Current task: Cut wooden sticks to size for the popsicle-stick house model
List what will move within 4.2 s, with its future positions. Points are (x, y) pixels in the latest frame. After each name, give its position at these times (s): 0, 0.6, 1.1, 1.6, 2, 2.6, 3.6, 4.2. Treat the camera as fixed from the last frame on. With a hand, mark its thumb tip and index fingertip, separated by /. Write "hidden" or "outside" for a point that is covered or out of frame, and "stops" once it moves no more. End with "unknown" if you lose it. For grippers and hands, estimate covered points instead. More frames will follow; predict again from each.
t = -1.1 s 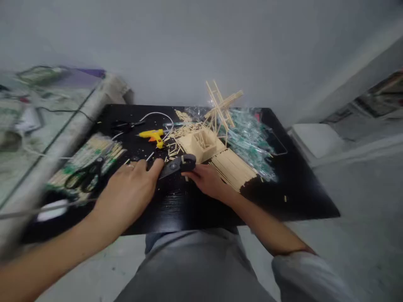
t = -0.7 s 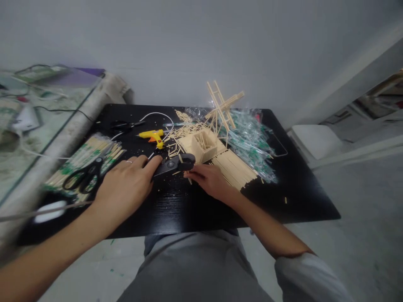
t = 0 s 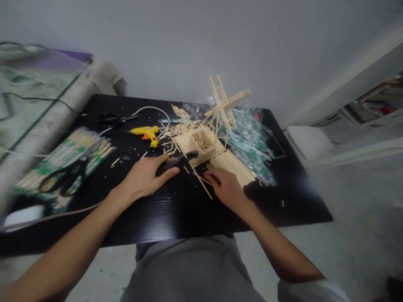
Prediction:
black cutting shears: (176, 162) (180, 171) (182, 175) (182, 179) (183, 177) (187, 181) (175, 158) (164, 151)
single wooden stick: (199, 179) (194, 174) (196, 180) (200, 197) (200, 200) (200, 214) (201, 205) (201, 199)
left hand: (178, 167)/(168, 170) (181, 174)/(173, 180) (181, 180)/(175, 180) (181, 186)/(181, 182) (181, 181)/(176, 184) (182, 181)/(174, 192) (176, 163)/(168, 176) (163, 150)/(171, 167)
right hand: (206, 175)/(203, 178) (191, 173)/(191, 174) (191, 176)/(191, 185) (193, 183)/(193, 193) (190, 183)/(190, 186) (190, 195)/(188, 175) (191, 189)/(192, 165) (191, 184)/(193, 175)

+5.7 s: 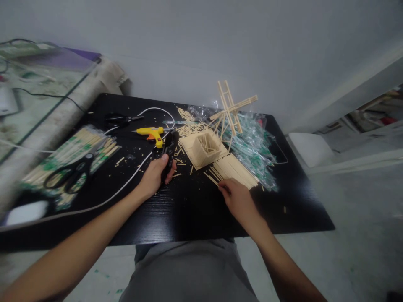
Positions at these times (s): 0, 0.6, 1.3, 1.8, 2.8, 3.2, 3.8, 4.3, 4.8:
right hand: (222, 187)/(217, 188) (224, 189)/(219, 187) (229, 192)/(220, 188) (226, 189)/(220, 187) (223, 181)/(225, 174) (252, 186)/(255, 174) (242, 185)/(253, 171) (229, 183)/(238, 170) (219, 174)/(233, 161)

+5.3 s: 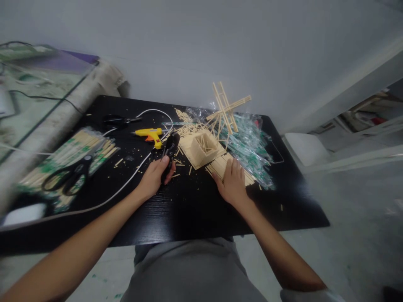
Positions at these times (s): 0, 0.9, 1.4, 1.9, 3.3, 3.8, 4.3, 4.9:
right hand: (214, 172)/(230, 160) (215, 168)/(229, 159) (213, 166)/(224, 157) (214, 169)/(222, 158) (211, 174)/(217, 163) (206, 183)/(214, 167) (206, 185)/(208, 168) (202, 187)/(208, 169)

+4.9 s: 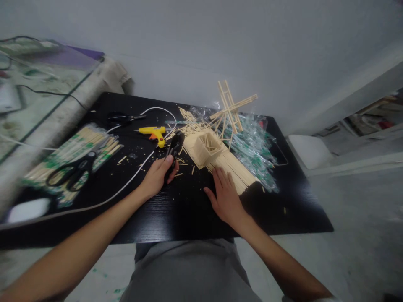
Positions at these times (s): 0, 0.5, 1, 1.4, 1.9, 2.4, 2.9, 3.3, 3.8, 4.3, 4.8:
black cutting shears: (174, 152) (174, 151) (174, 151) (175, 152) (175, 152) (175, 153) (175, 153) (175, 153) (174, 153) (174, 154) (192, 187)
left hand: (173, 154)/(177, 169) (174, 155)/(178, 169) (174, 154)/(176, 169) (174, 154)/(178, 169) (176, 156)/(179, 170) (176, 157)/(179, 170) (175, 156)/(179, 170) (176, 156)/(179, 170) (175, 156)/(179, 170) (175, 156)/(178, 170) (187, 196)/(190, 188)
right hand: (204, 187)/(210, 169) (207, 186)/(214, 170) (208, 181)/(216, 164) (262, 159)/(254, 155) (238, 167)/(238, 162) (212, 176)/(230, 159) (214, 175)/(227, 158) (215, 175)/(232, 158) (219, 173)/(230, 157) (223, 175)/(230, 158) (193, 196)/(196, 172)

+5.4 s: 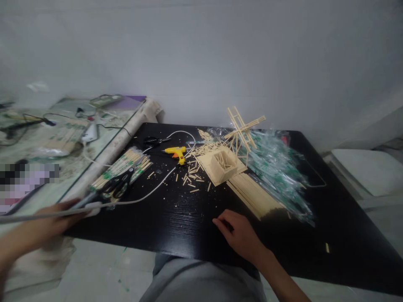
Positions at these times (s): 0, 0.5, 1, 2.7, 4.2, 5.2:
black cutting shears: (79, 206) (118, 158) (112, 156) hidden (191, 191) (186, 206)
wrapped chopstick pair: hidden hidden (126, 146) hidden (216, 205) (226, 229)
left hand: (89, 209)/(90, 211) (119, 169)/(113, 169) (116, 162)/(112, 161) unknown
right hand: (214, 217)/(220, 229) (216, 218)/(220, 230) (215, 219)/(221, 229) (292, 179)/(292, 172) (212, 201)/(210, 202) (229, 192)/(226, 187)

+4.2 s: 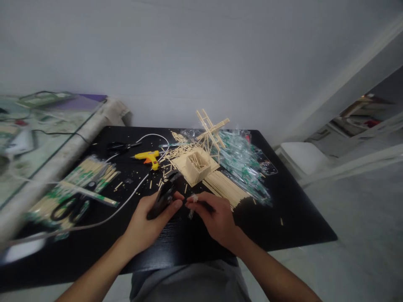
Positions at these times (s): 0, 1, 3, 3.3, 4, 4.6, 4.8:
black cutting shears: (164, 198) (162, 213) (160, 216) stops
black-handled scissors: (79, 200) (79, 200) hidden (147, 231) (160, 198) stops
wrapped chopstick pair: (192, 206) (203, 228) (214, 181) (202, 205) (206, 209) (210, 210) (211, 205)
left hand: (180, 201)/(181, 201) (164, 218)/(161, 198) unknown
right hand: (188, 204)/(186, 205) (203, 191)/(200, 187) (220, 179)/(213, 164) (207, 183)/(202, 175) (205, 190)/(194, 176) (206, 194)/(207, 170) (207, 193)/(212, 180)

